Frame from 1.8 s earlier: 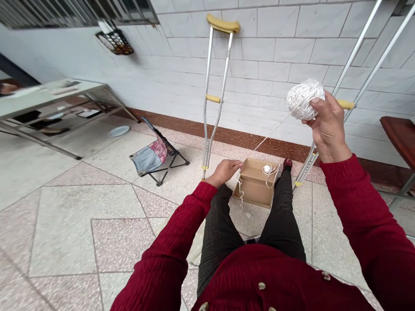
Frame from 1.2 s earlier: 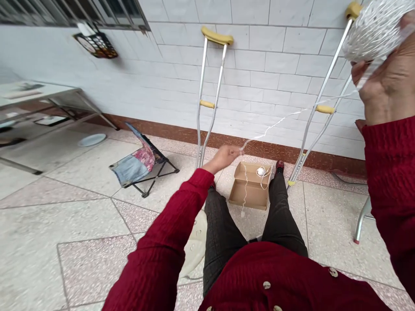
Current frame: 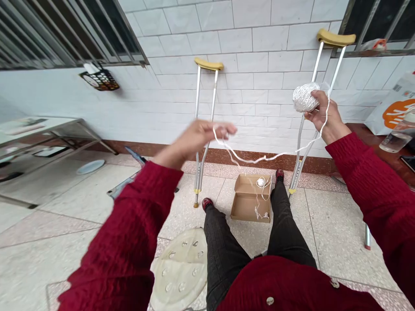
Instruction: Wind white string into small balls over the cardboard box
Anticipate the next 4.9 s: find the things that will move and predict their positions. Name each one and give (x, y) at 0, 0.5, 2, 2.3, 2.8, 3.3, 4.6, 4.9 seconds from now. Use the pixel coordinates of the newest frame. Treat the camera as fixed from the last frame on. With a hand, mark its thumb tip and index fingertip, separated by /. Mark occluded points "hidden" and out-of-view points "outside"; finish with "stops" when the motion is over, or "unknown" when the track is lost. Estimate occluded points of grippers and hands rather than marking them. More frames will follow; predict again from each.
large ball of white string: (306, 97) hidden (264, 180) (257, 172) (265, 164) (264, 204) (260, 180) (260, 160)
loose strand of white string: (256, 161) hidden (250, 200) (256, 193) (256, 190) (254, 193) (252, 201) (251, 189)
left hand: (229, 132)/(234, 134) (249, 165)/(251, 159) (258, 177)/(255, 184) (257, 183)/(260, 191) (256, 194)/(257, 204) (253, 187)/(251, 193) (255, 185)/(254, 192) (251, 192)/(253, 202)

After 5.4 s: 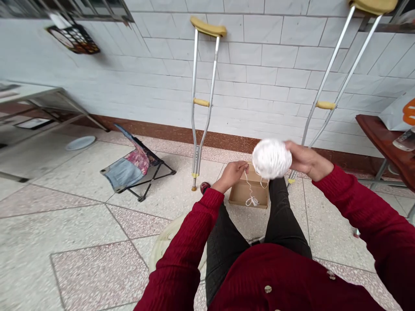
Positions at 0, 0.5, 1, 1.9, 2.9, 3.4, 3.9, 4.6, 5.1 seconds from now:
large ball of white string: (272, 159) (259, 158) (270, 115) (262, 153) (269, 145) (265, 166) (269, 167) (259, 146) (267, 167)
loose strand of white string: (249, 187) (250, 185) (255, 160) (250, 182) (258, 175) (250, 191) (243, 169) (250, 188) (242, 177)
left hand: (246, 165)/(247, 173) (254, 179)/(254, 189) (255, 160)/(257, 169) (255, 174)/(256, 180) (259, 178)/(263, 189) (254, 172)/(257, 176) (251, 142)/(249, 147) (254, 172)/(252, 180) (249, 149)/(251, 152)
right hand: (276, 150)/(266, 149) (262, 154)/(263, 153) (281, 108)/(272, 109) (266, 151)/(264, 149) (277, 141)/(276, 139) (271, 157)/(264, 159) (273, 162)/(265, 156) (267, 143)/(266, 143) (275, 169)/(271, 157)

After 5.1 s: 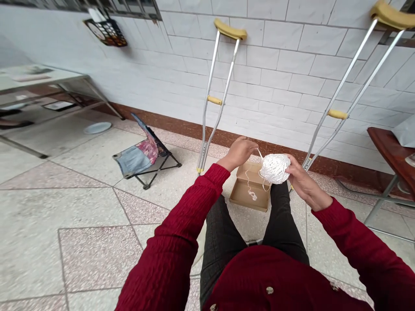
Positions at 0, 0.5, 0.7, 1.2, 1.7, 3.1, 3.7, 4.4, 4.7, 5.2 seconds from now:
large ball of white string: (275, 168) (272, 149) (273, 137) (270, 168) (273, 153) (276, 137) (268, 170) (268, 154) (272, 147) (272, 145)
loose strand of white string: (248, 175) (249, 185) (252, 181) (256, 189) (255, 167) (255, 179) (247, 184) (260, 177) (260, 179) (278, 186)
left hand: (257, 149)/(258, 153) (266, 161)/(262, 169) (263, 165)/(263, 174) (259, 155)/(259, 161) (262, 160)/(259, 168) (257, 167)/(259, 171) (254, 164)/(257, 169) (263, 174)/(263, 180) (262, 178)/(263, 182) (267, 171)/(271, 170)
right hand: (283, 171)/(280, 159) (276, 147)/(280, 144) (282, 134)/(278, 136) (278, 166)/(274, 155) (273, 152)/(280, 147) (286, 132)/(279, 133) (274, 164)/(271, 160) (275, 150)/(271, 153) (280, 142)/(275, 145) (280, 141)/(277, 144)

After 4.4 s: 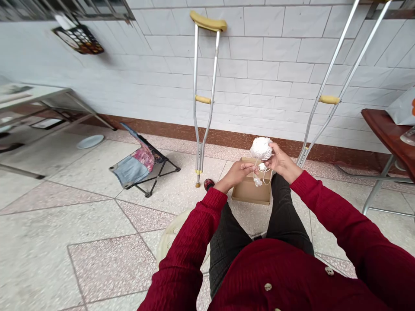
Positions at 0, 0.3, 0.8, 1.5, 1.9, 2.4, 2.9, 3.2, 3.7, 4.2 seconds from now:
large ball of white string: (261, 149) (264, 141) (263, 139) (271, 145) (263, 148) (260, 146) (259, 183) (263, 177) (264, 151) (260, 190)
loose strand of white string: (255, 173) (255, 174) (273, 179) (252, 179) (252, 185) (256, 177) (248, 204) (245, 191) (249, 192) (250, 175)
left hand: (258, 169)/(259, 175) (258, 173)/(259, 177) (261, 165)/(265, 164) (255, 159)/(258, 172) (254, 167)/(257, 179) (257, 175)/(258, 186) (255, 173)/(255, 176) (257, 167)/(252, 173) (257, 181)/(257, 185) (249, 170)/(249, 175)
right hand: (267, 143)/(265, 147) (271, 135)/(267, 139) (270, 134)/(269, 137) (271, 144)/(279, 138) (267, 143)/(267, 145) (264, 140)/(263, 140) (261, 179)/(260, 176) (261, 177)/(267, 170) (268, 145)/(265, 147) (261, 188)/(260, 180)

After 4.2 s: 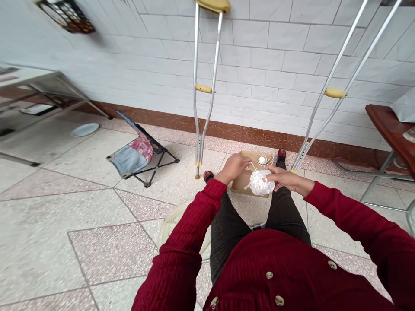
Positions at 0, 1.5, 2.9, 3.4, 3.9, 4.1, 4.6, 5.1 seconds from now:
large ball of white string: (261, 182) (291, 94) (297, 87) (298, 74) (265, 105) (276, 107) (260, 165) (255, 176)
loose strand of white string: (251, 168) (264, 156) (264, 152) (277, 142) (271, 160) (272, 160) (246, 206) (247, 206)
left hand: (250, 163)/(250, 167) (249, 191)/(247, 196) (242, 189)/(243, 194) (226, 178)/(228, 173) (277, 140)/(280, 140) (278, 169)/(282, 179) (247, 213)/(250, 230) (247, 195)/(252, 204)
right hand: (262, 180)/(261, 173) (302, 85)/(292, 91) (303, 80)/(304, 84) (305, 67)/(309, 67) (261, 111)/(270, 94) (272, 113)/(283, 99) (259, 167)/(264, 159) (253, 179)/(256, 176)

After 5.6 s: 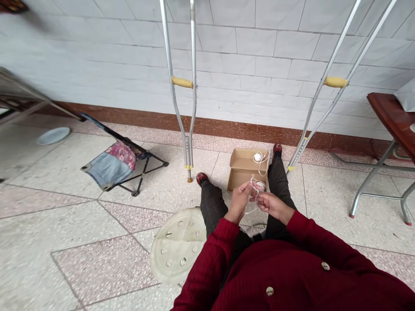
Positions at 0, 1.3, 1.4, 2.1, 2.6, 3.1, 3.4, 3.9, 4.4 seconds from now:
loose strand of white string: (255, 194) (256, 198) (254, 196) (250, 188) (266, 199) (273, 187) (268, 189) (272, 191) (268, 189)
left hand: (255, 184)/(258, 186) (230, 178)/(232, 179) (229, 180)/(230, 180) (206, 174)/(208, 173) (235, 192)/(235, 196) (277, 189)/(277, 184) (270, 190)/(269, 202) (257, 189)/(254, 198) (258, 186)/(255, 190)
right hand: (257, 196)/(252, 198) (282, 212)/(283, 217) (282, 210)/(284, 214) (285, 202)/(286, 203) (296, 181)/(295, 182) (280, 183)/(277, 184) (273, 186)/(269, 185) (291, 179)/(289, 178) (275, 192)/(273, 196)

